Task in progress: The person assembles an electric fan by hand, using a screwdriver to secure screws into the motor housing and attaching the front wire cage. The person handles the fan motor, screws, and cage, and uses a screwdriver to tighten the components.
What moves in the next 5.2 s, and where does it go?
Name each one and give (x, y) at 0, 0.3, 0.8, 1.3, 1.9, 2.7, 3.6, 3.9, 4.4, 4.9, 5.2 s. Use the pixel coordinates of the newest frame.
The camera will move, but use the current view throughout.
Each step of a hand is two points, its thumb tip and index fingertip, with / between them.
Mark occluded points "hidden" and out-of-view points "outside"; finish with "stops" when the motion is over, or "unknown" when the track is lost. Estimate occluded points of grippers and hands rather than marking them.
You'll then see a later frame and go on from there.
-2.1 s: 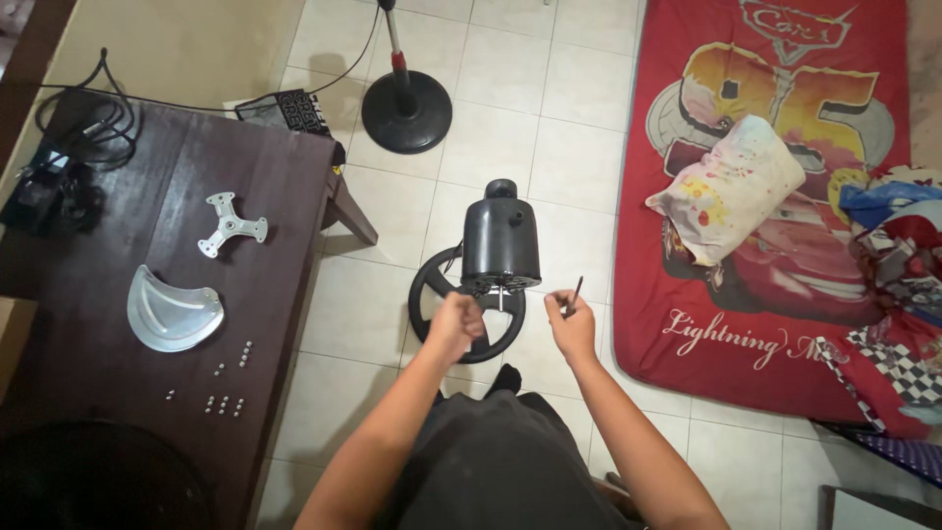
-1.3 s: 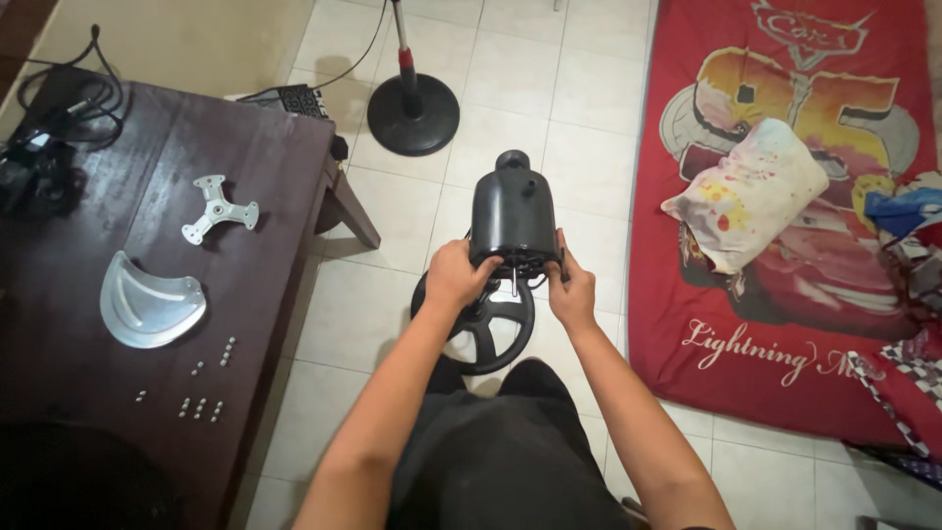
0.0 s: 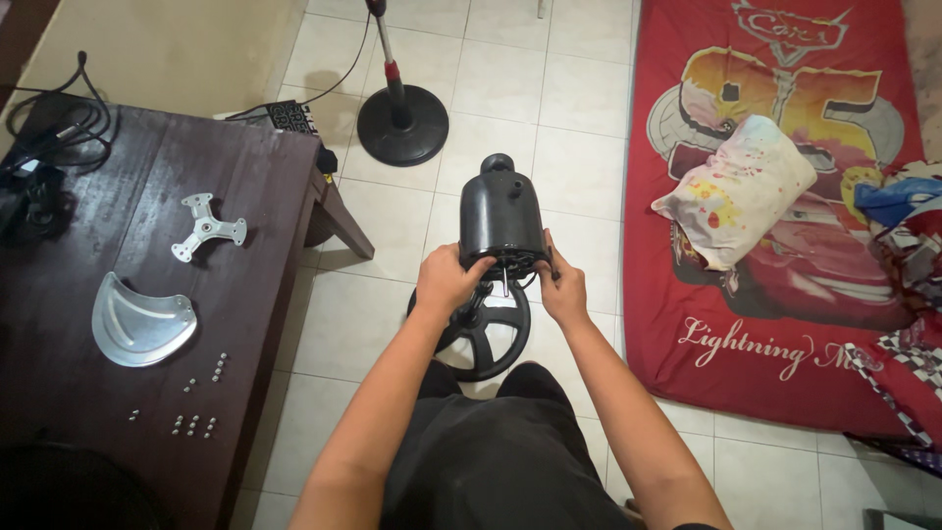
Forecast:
screwdriver with amber handle: (552, 265) (551, 264) (552, 264) (554, 268) (549, 325) (511, 351) (506, 350) (509, 354) (508, 365) (508, 377) (503, 370)
left hand: (494, 260)/(471, 258) (494, 261)/(474, 257) (494, 260)/(473, 256) (486, 270)/(455, 272) (437, 314)/(443, 305) (473, 312)/(476, 317) (473, 305)/(482, 296) (474, 304)/(482, 297) (480, 315)/(486, 317) (498, 326)/(494, 327) (498, 319)/(481, 312)
right hand: (538, 260)/(548, 229) (537, 260)/(547, 228) (535, 257)/(547, 226) (534, 271)/(561, 231) (531, 332)/(530, 324) (520, 370)/(513, 368) (506, 363)/(499, 356) (509, 358)/(496, 357) (510, 365)/(495, 367) (509, 378)/(496, 378) (504, 372)/(492, 368)

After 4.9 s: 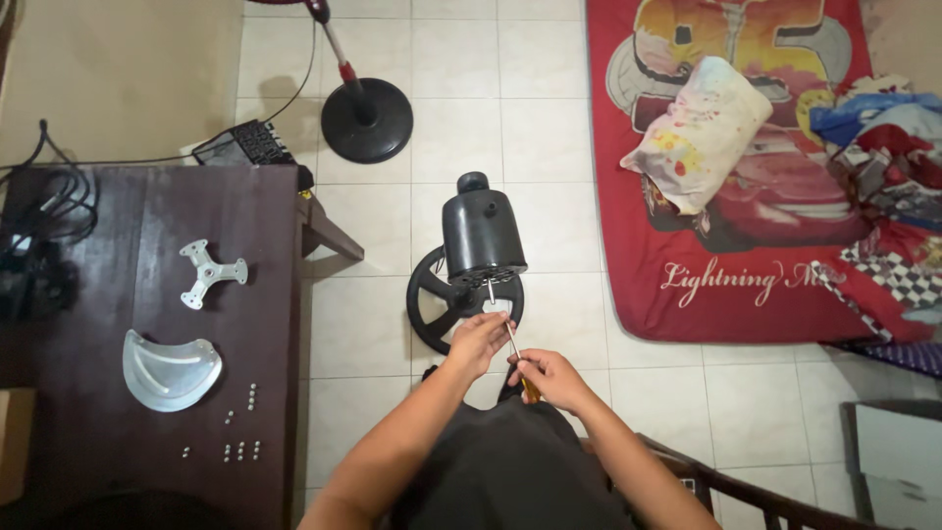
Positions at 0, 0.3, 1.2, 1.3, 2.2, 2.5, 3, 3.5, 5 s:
screwdriver with amber handle: (520, 362) (514, 356) (514, 317) stops
left hand: (502, 316)/(498, 317) (500, 309)/(483, 304) (498, 282)/(497, 280) (498, 281)/(497, 280) (491, 280)/(501, 280) (493, 280)/(501, 281) (498, 278)/(502, 278) (499, 284)/(505, 279) (500, 280)/(510, 279)
right hand: (520, 364)/(509, 365) (515, 358)/(503, 356) (511, 324)/(503, 321) (512, 324)/(503, 321) (516, 320)/(503, 317) (507, 327)/(512, 324) (513, 321)/(505, 323) (521, 318)/(512, 325) (518, 321)/(518, 325)

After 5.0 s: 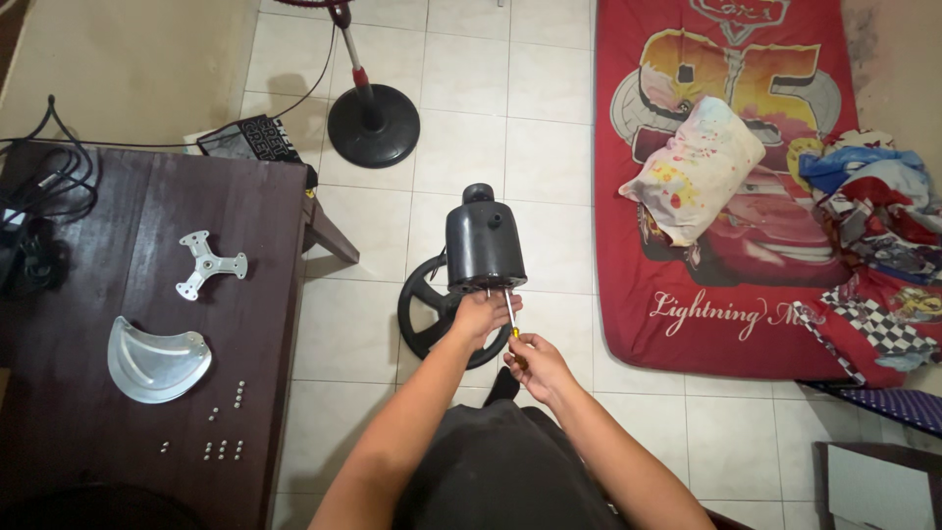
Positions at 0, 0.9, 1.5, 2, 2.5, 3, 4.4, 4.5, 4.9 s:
left hand: (500, 294)/(509, 294) (497, 293)/(507, 293) (496, 294)/(505, 295) (496, 296)/(505, 297) (495, 295)/(506, 299) (494, 297)/(504, 300) (493, 313)/(489, 314) (492, 313)/(490, 314) (492, 305)/(488, 319)
right hand: (514, 337)/(513, 341) (513, 335)/(510, 339) (520, 335)/(511, 340) (517, 337)/(512, 340) (506, 338)/(506, 339) (508, 337)/(500, 341) (511, 321)/(510, 310) (511, 322)/(507, 313) (517, 329)/(510, 341)

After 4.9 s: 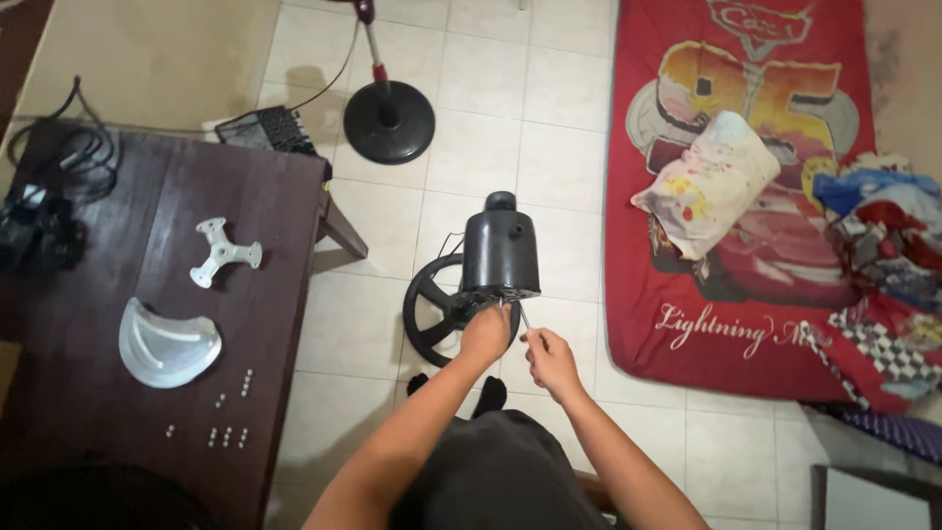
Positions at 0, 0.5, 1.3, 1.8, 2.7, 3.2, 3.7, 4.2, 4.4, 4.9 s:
screwdriver with amber handle: (530, 330) (441, 346) (160, 435) (176, 427) (413, 412) (471, 432) (453, 431) (450, 422) (453, 415) (455, 406)
left hand: (507, 306)/(502, 320) (417, 378)/(412, 383) (147, 501)/(131, 502) (137, 495)/(125, 497) (382, 424)/(378, 419) (446, 377)/(457, 376) (429, 371)/(441, 371) (443, 362)/(452, 364) (449, 357)/(453, 355) (450, 350)/(455, 352)
right hand: (530, 332)/(523, 343) (442, 357)/(445, 361) (163, 442)/(156, 436) (178, 429)/(175, 426) (404, 434)/(407, 421) (466, 453)/(467, 430) (447, 445)/(446, 421) (451, 424)/(439, 410) (453, 416)/(441, 406) (455, 406)/(444, 394)

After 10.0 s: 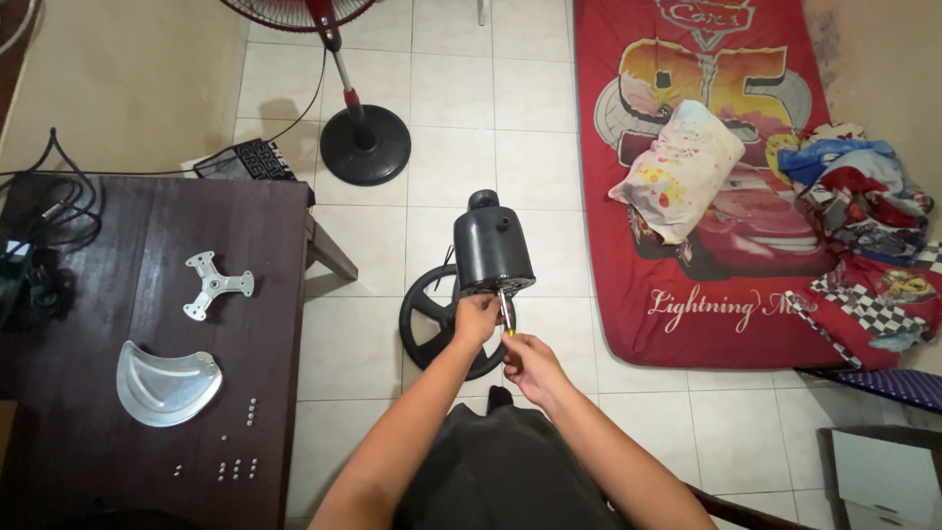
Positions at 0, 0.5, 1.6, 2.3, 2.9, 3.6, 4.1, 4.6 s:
screwdriver with amber handle: (509, 330) (510, 332) (517, 319) (519, 324) (517, 322) (412, 383) (231, 473) (215, 466)
left hand: (499, 298)/(506, 305) (498, 298)/(506, 303) (503, 300)/(506, 311) (509, 303)/(510, 306) (509, 309)/(512, 315) (391, 415)/(390, 418) outside outside
right hand: (511, 333)/(510, 341) (506, 339)/(507, 342) (516, 323)/(507, 317) (521, 317)/(515, 323) (520, 320)/(514, 325) (414, 395)/(421, 396) (245, 474)/(241, 468) (223, 466)/(222, 460)

